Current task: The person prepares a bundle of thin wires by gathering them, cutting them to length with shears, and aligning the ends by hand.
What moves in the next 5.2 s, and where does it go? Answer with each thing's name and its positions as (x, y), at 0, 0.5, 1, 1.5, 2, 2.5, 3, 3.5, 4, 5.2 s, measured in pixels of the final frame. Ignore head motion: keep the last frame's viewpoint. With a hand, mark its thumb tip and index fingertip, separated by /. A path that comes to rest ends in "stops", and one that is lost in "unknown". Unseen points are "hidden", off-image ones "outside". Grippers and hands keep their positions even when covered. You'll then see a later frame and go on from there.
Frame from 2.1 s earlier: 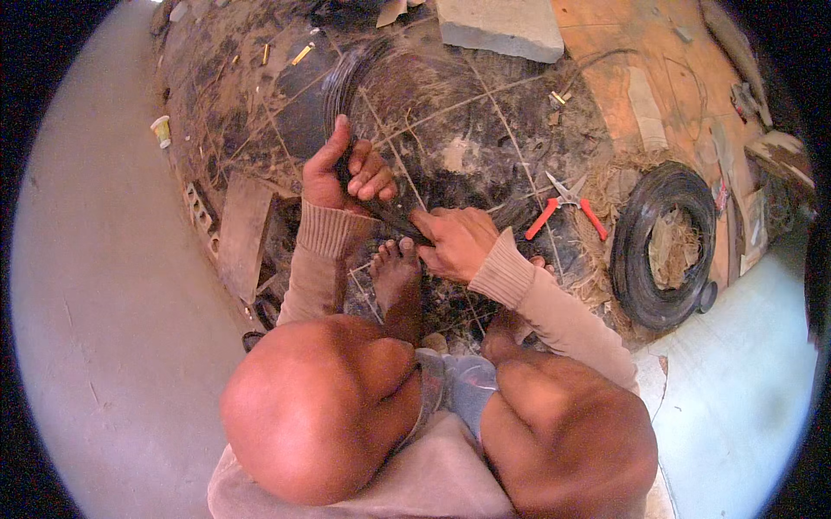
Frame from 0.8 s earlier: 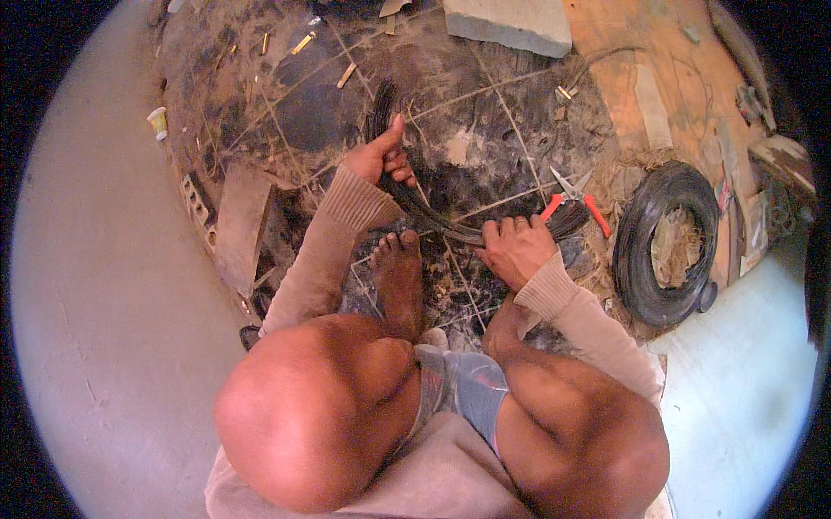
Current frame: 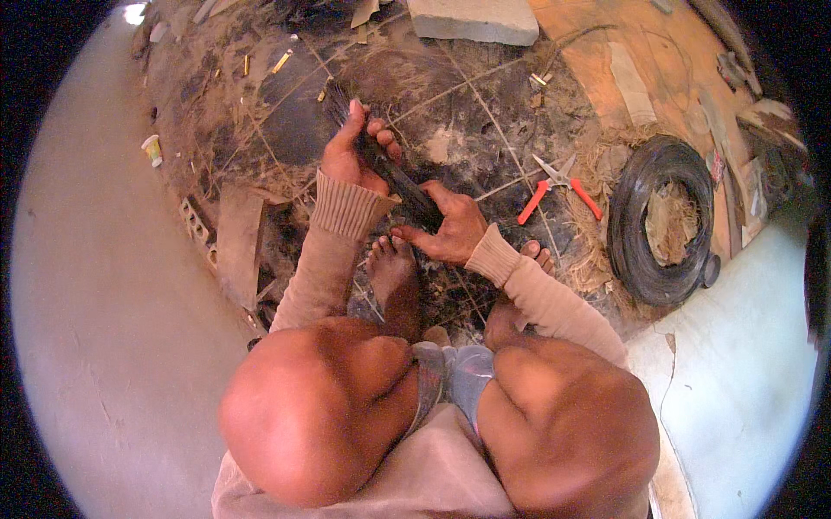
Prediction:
red-handled shears: (558, 183) (558, 183) (558, 183) (558, 183) (558, 183) (558, 183) (558, 183) (554, 188) (563, 199) (425, 182)
bundle of thin black wires: (396, 178) (407, 175) (404, 162) (415, 167) (415, 169) (409, 166) (360, 158) (335, 166) (320, 152) (382, 137)
bundle of thin black wires: hidden hidden hidden hidden hidden (401, 174) (492, 158) (454, 123) stops
left hand: (347, 103)/(366, 112) (383, 122)/(399, 118) (387, 120)/(393, 90) (420, 145)/(418, 115) (418, 159)/(418, 108) (396, 152)/(423, 107) (369, 146)/(373, 131) (315, 157)/(341, 142) (318, 166)/(321, 139) (358, 151)/(397, 120)
right hand: (402, 223)/(421, 198) (407, 211)/(414, 191) (419, 184)/(417, 179) (421, 211)/(431, 190) (437, 204)/(440, 201) (433, 205)/(438, 200) (477, 176)/(489, 186) (541, 205)/(582, 171) (553, 220)/(583, 176) (440, 213)/(433, 148)

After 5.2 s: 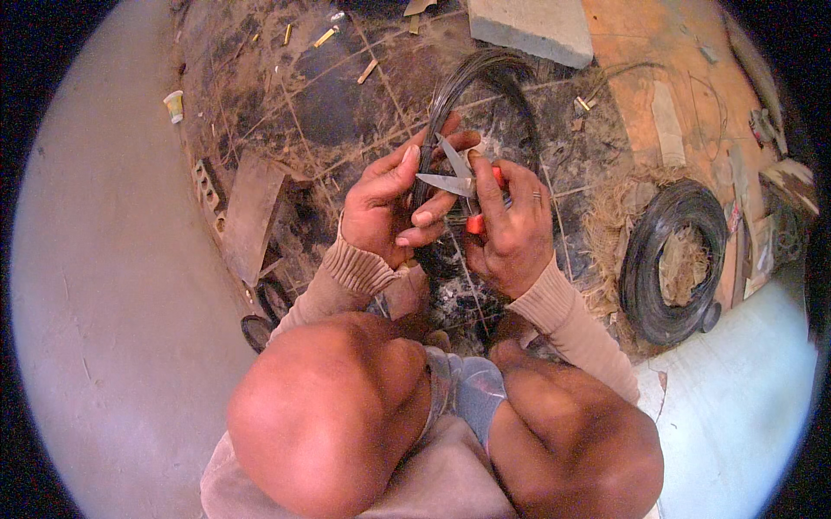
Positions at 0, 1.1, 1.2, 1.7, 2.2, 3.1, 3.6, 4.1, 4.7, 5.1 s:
red-handled shears: (470, 187) (496, 178) (498, 180) (479, 172) (497, 169) (503, 171) (515, 181) (672, 179) (582, 200) (582, 200)
bundle of thin black wires: (432, 132) (451, 181) (453, 183) (444, 183) (456, 185) (461, 191) (466, 195) (454, 176) (397, 132) (411, 146)
bundle of thin black wires: (532, 136) (532, 136) (532, 136) (532, 136) (532, 136) (532, 136) (532, 136) (532, 136) (540, 169) (553, 164)
left hand: (407, 142)/(449, 119) (441, 167)/(463, 165) (442, 169)/(464, 169) (441, 157)/(484, 156) (449, 156)/(488, 152) (456, 174)/(492, 164) (463, 172)/(487, 174) (445, 177)/(461, 171) (380, 130)/(402, 124) (399, 140)/(428, 151)
right hand: (473, 221)/(481, 154) (524, 211)/(503, 153) (528, 215)/(502, 153) (501, 201)/(505, 133) (512, 184)/(527, 150) (517, 200)/(525, 143) (534, 210)/(535, 170) (652, 185)/(643, 158) (521, 167)/(550, 169) (538, 161)/(548, 152)

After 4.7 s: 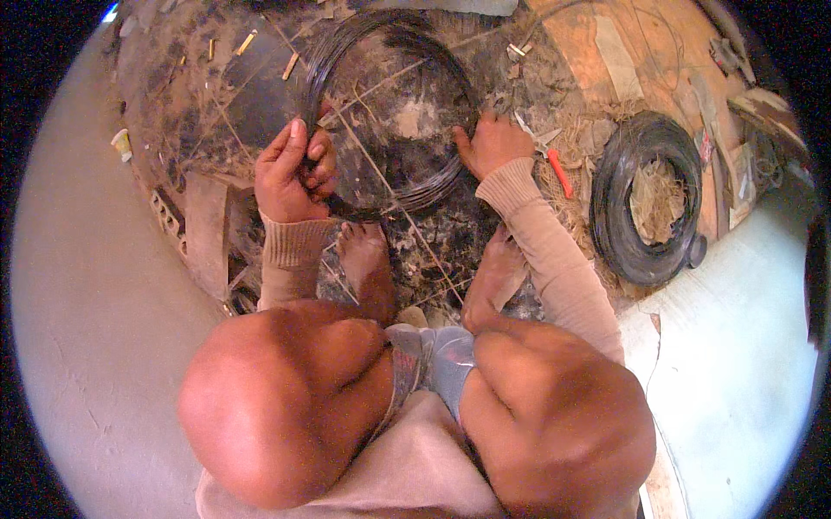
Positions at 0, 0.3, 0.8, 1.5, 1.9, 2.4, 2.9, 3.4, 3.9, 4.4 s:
bundle of thin black wires: (309, 123) (330, 133) (316, 146) (350, 156) (354, 151) (361, 156) (362, 152) (335, 151) (340, 152) (329, 166)
bundle of thin black wires: (470, 123) (480, 115) (531, 86) (387, 135) (369, 150) (367, 167) (370, 147) (451, 106) (423, 118) (419, 84)
left hand: (290, 126)/(313, 113) (317, 130)/(349, 133) (296, 128)/(332, 142) (334, 126)/(365, 121) (334, 118)/(379, 114) (327, 103)/(360, 125) (341, 124)/(381, 119) (310, 123)/(346, 132) (342, 120)/(346, 125) (335, 141)/(347, 139)
right hand: (456, 127)/(489, 122) (472, 116)/(482, 105) (545, 101)/(546, 86) (394, 147)/(397, 120) (369, 175)/(368, 137) (390, 192)/(399, 167) (394, 182)/(402, 165) (453, 128)/(452, 138) (439, 148)/(440, 150) (375, 143)/(355, 118)

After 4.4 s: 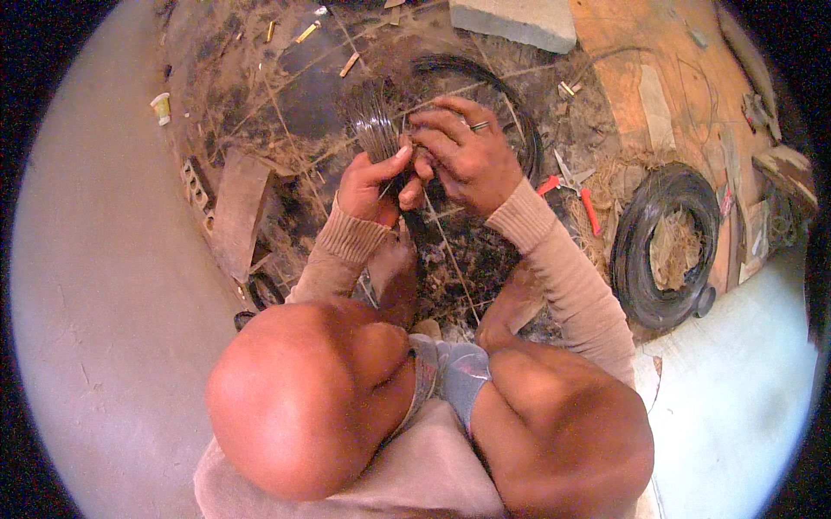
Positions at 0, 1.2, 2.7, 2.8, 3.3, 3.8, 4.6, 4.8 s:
bundle of thin black wires: (387, 169) (398, 174) (441, 142) (438, 146) (434, 147) (419, 152) (310, 138) (344, 142)
left hand: (398, 146)/(409, 147) (380, 141)/(408, 136) (465, 160)/(462, 139) (464, 158)/(462, 146) (459, 163)/(459, 148) (445, 154)/(443, 152) (309, 124)/(334, 140) (344, 145)/(359, 171)
right hand: (435, 156)/(422, 128) (424, 183)/(427, 173) (434, 121)/(447, 114) (453, 105)/(458, 110) (451, 150)/(442, 127) (576, 125)/(575, 114) (659, 109)/(674, 117) (456, 131)/(451, 75)

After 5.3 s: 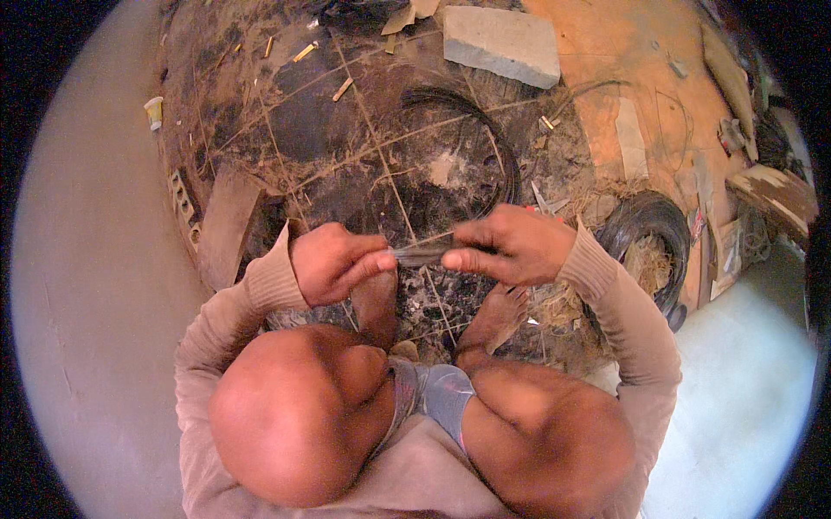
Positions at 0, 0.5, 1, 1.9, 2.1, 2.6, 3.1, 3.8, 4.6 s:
bundle of thin black wires: (421, 253) (428, 242) (440, 214) (447, 180) (452, 207) (459, 212) (331, 196) (338, 208) (391, 84)
left hand: (389, 265)/(373, 265) (403, 257)/(375, 243) (399, 231)/(371, 222) (410, 202)/(385, 202) (414, 224)/(388, 217) (415, 231)/(389, 213) (278, 142)/(260, 151) (316, 152)/(279, 154) (312, 73)/(275, 42)
right hand: (451, 268)/(480, 261) (458, 254)/(499, 246) (477, 226)/(523, 210) (485, 189)/(522, 190) (497, 203)/(529, 199) (517, 214)/(547, 193) (402, 215)/(419, 196) (386, 256)/(402, 285) (413, 113)/(401, 165)

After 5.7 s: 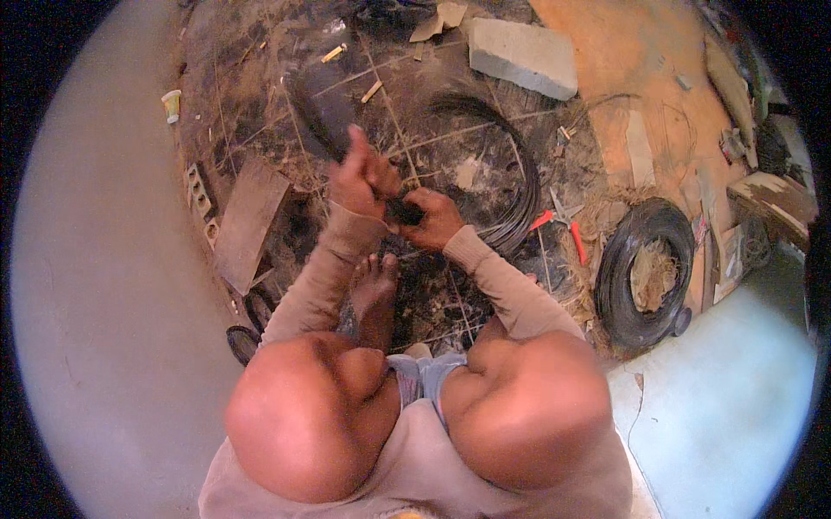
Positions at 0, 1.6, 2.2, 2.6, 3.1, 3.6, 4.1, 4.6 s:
bundle of thin black wires: (370, 182) (327, 169) (333, 172) (356, 177) (360, 182) (352, 161) (610, 99) (387, 149)
left hand: (354, 130)/(364, 176) (253, 109)/(263, 147) (256, 103)/(271, 141) (291, 101)/(303, 142) (309, 100)/(319, 141) (304, 104)/(334, 152) (352, 86)/(414, 88) (289, 169)/(314, 179)
right hand: (396, 224)/(406, 207) (434, 186)/(434, 175) (425, 203)/(429, 202) (402, 193)/(408, 182) (401, 194)/(406, 188) (386, 199)/(384, 172) (630, 111)/(592, 121) (418, 189)/(427, 169)

